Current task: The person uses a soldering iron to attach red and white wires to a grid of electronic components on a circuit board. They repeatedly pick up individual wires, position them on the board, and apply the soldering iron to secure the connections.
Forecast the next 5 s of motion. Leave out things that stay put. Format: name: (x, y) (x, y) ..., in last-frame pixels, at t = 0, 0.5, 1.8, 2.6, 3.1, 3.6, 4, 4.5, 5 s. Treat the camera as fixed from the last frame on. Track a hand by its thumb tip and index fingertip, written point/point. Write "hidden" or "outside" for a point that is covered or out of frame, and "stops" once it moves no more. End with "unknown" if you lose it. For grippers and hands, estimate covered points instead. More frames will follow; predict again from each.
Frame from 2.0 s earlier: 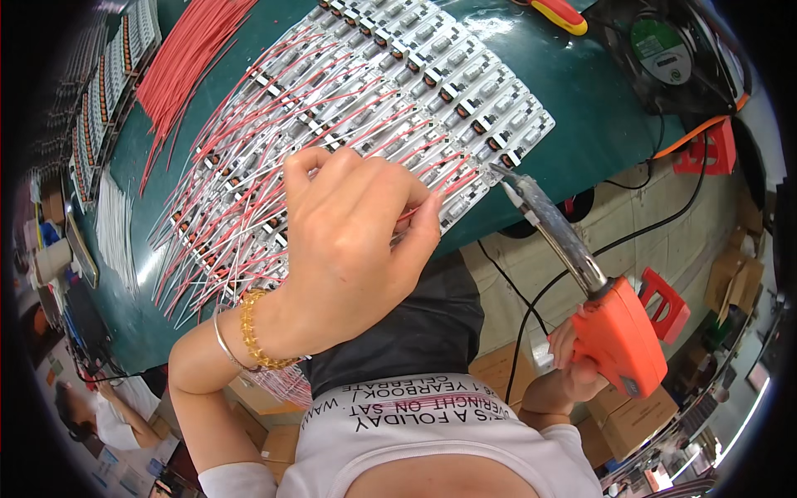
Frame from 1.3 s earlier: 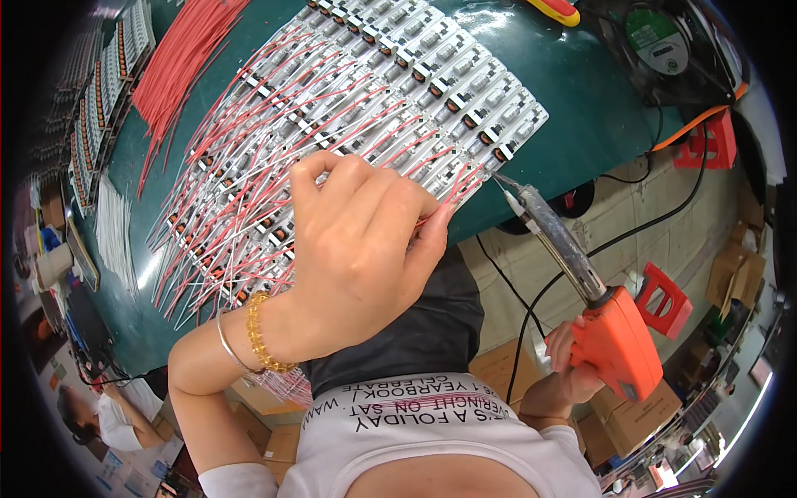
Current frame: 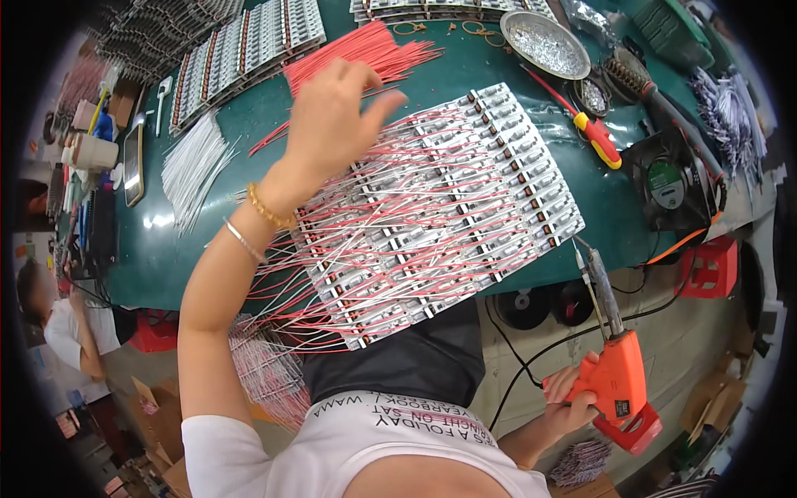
orange soldering gun: (615, 371) (640, 355) (665, 334) (626, 169) outside (609, 43) (698, 162) (658, 271) (664, 277)
circuit board panel full of red and white wires: (436, 214) (435, 197) (262, 366) stops
thin silver solder wire: hidden hidden hidden hidden (574, 395) (711, 373) hidden hidden hidden
left hand: (390, 107)/(370, 83) (419, 143)/(397, 125) (264, 345)/(268, 336) (617, 260)/(612, 160) outside (648, 84)/outside (564, 226)/(594, 144) (536, 314)/(569, 267) (228, 104)/(211, 61)
right hand: (591, 401)/(593, 345) (618, 383)/(617, 333) (641, 385)/(632, 278) (644, 334)/(634, 318) (696, 373)/(697, 362) unknown

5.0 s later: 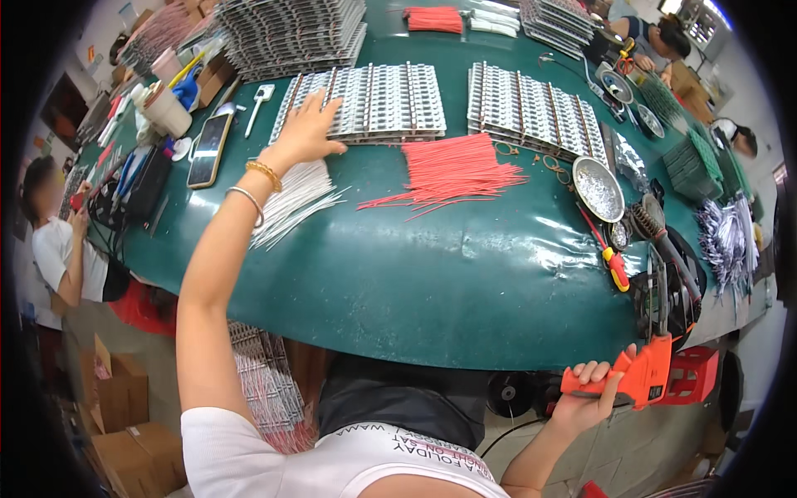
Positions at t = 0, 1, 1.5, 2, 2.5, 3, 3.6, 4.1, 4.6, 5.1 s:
orange soldering gun: (646, 371) (652, 430) (610, 367) (636, 344) (633, 337) (622, 401) (563, 399) (504, 379) stops
white circuit board panel: (364, 100) (467, 287) (495, 290) (513, 270) (513, 285) stops
small bunch of red wires: hidden hidden hidden hidden hidden (457, 152) (385, 218) (381, 246) stops
left hand: (338, 146)/(337, 99) (407, 328)/(454, 304) (498, 364)/(504, 329) (475, 354)/(480, 319) (454, 234)/(453, 209) (479, 147)/(469, 144) (400, 219)/(390, 217) (407, 244)/(394, 246) stops
right hand: (621, 372)/(629, 343) (625, 423)/(645, 395) (581, 368)/(586, 351) (611, 346)/(596, 335) (603, 352)/(609, 320) (583, 399)/(605, 373) (508, 403)/(539, 361) (449, 401)/(467, 371) (446, 400)/(460, 383) (453, 397)/(476, 363)

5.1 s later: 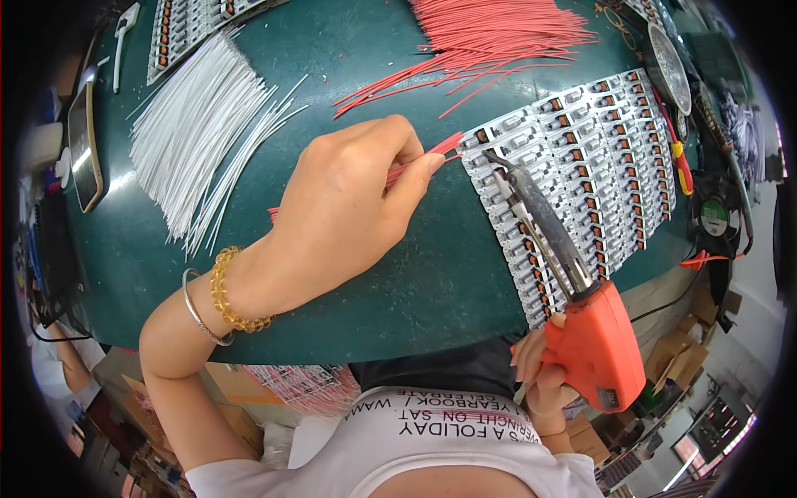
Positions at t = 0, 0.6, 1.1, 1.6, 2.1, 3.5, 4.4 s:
orange soldering gun: (598, 339) (594, 347) (591, 350) (602, 361) (597, 370) (595, 370) (606, 372)
small bunch of red wires: (386, 176) (394, 190) (388, 192) (389, 203) (391, 206) (399, 227) (412, 242)
left hand: (429, 162)/(409, 165) (442, 180)/(421, 188) (437, 179)/(416, 188) (439, 199)/(425, 211) (447, 200)/(431, 214) (446, 223)/(430, 242) (452, 245)/(448, 239)
right hand: (553, 384)/(551, 304) (561, 391)/(552, 326) (542, 393)/(541, 330) (552, 399)/(553, 328) (531, 382)/(531, 374) (538, 402)/(540, 358) (569, 419)/(570, 339)

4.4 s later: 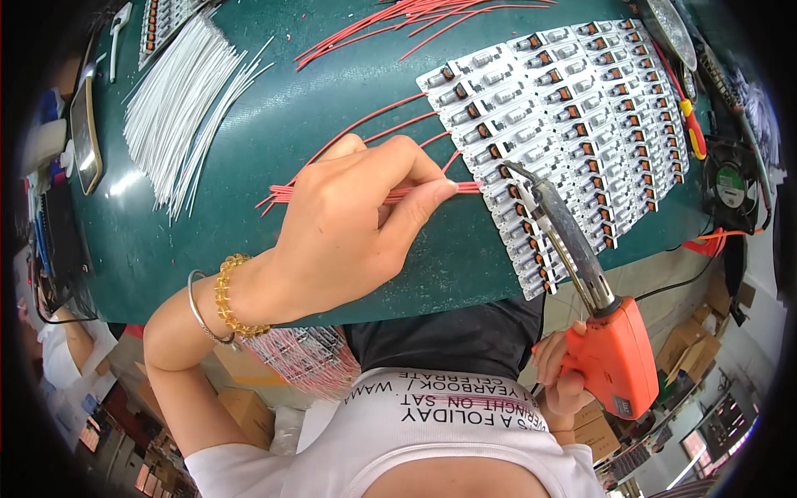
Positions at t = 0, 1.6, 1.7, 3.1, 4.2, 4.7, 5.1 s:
orange soldering gun: (615, 351) (606, 355) (605, 352) (607, 363) (601, 366) (758, 266) (738, 262)
small bunch of red wires: (384, 194) (380, 195) (375, 197) (386, 201) (385, 201) (391, 196) (305, 224)
left hand: (429, 197)/(422, 189) (431, 186)/(421, 196) (429, 186)/(420, 196) (445, 203)/(439, 206) (443, 201)/(433, 209) (447, 201)/(464, 176) (344, 219)/(344, 215)
right hand: (571, 404)/(574, 312) (537, 368)/(535, 373) (535, 368)/(535, 372) (552, 395)/(558, 325) (535, 374)/(539, 380) (736, 229)/(727, 198) (714, 265)/(700, 231)

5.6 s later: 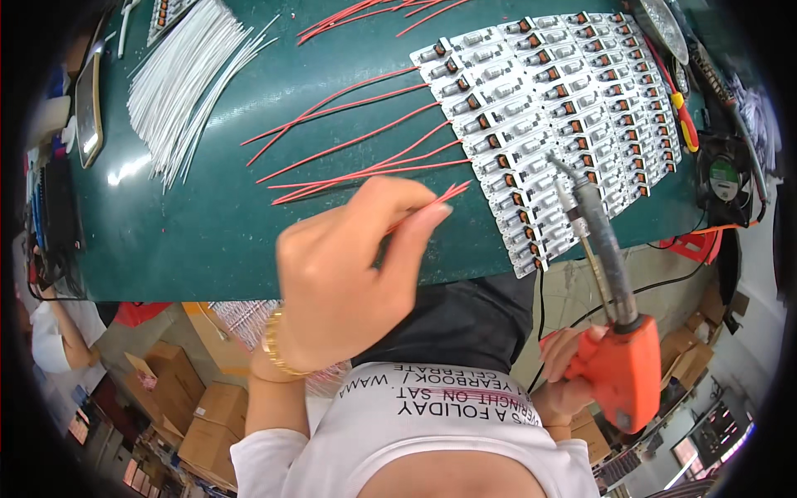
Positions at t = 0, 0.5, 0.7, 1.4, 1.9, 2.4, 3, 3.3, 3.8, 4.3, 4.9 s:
orange soldering gun: (623, 364) (591, 366) (587, 368) (599, 379) (597, 377) (595, 380) (594, 384) (599, 381) (581, 385) (590, 387) (630, 332)
small bunch of red wires: (396, 224) (400, 221) (401, 222) (413, 241) (412, 239) (414, 240) (414, 241) (404, 240) (404, 248) (408, 245) (396, 239)
left hand: (418, 213)/(410, 208) (442, 196)/(431, 200) (444, 197)/(435, 200) (455, 219)/(454, 216) (451, 213)/(449, 216) (454, 225)/(463, 192) (456, 221)/(464, 195) (450, 231)/(458, 221) (458, 241)/(460, 238) (458, 240)/(461, 238) outside
right hand: (588, 403)/(595, 327) (526, 379)/(532, 367) (530, 398)/(534, 375) (533, 385)/(538, 385) (532, 394)/(539, 368) (540, 396)/(539, 380) (535, 392)/(539, 387) (552, 388)/(544, 392) (522, 389)/(530, 377) (541, 387)/(539, 379) (594, 362)/(602, 296)

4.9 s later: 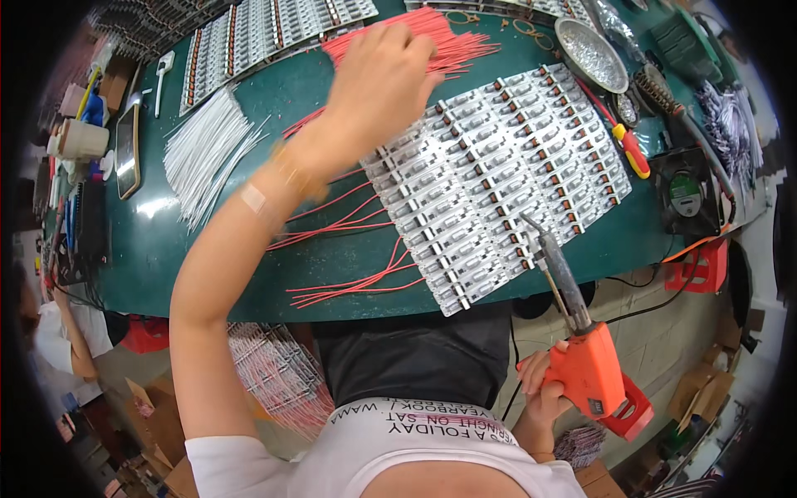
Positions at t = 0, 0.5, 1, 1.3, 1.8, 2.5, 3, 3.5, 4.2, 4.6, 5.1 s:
orange soldering gun: (589, 365) (588, 366) (562, 426) (561, 427) (560, 431) (558, 439) (564, 439) (562, 437) (570, 419) (599, 371) (589, 354)
few red wires: (405, 52) (423, 27) (376, 310) (381, 309) (381, 309) (396, 319) (397, 319) (397, 333) (397, 335) (435, 61) hidden
left hand: (434, 83)/(427, 62) (432, 35)/(421, 29) (400, 299)/(391, 300) (404, 299)/(393, 301) (403, 298)/(394, 301) (411, 307)/(407, 311) (414, 306)/(411, 310) (418, 327)/(414, 324) (405, 336)/(396, 330) (433, 84)/(409, 82) (234, 139)/(227, 138)
right hand: (549, 396)/(558, 334) (550, 388)/(558, 337) (506, 434)/(510, 424) (501, 438)/(502, 436) (504, 454)/(524, 398) (512, 443)/(512, 445) (510, 450)/(511, 449) (510, 442)/(512, 436) (533, 456)/(543, 390) (569, 403)/(568, 346) (556, 384)/(558, 327)

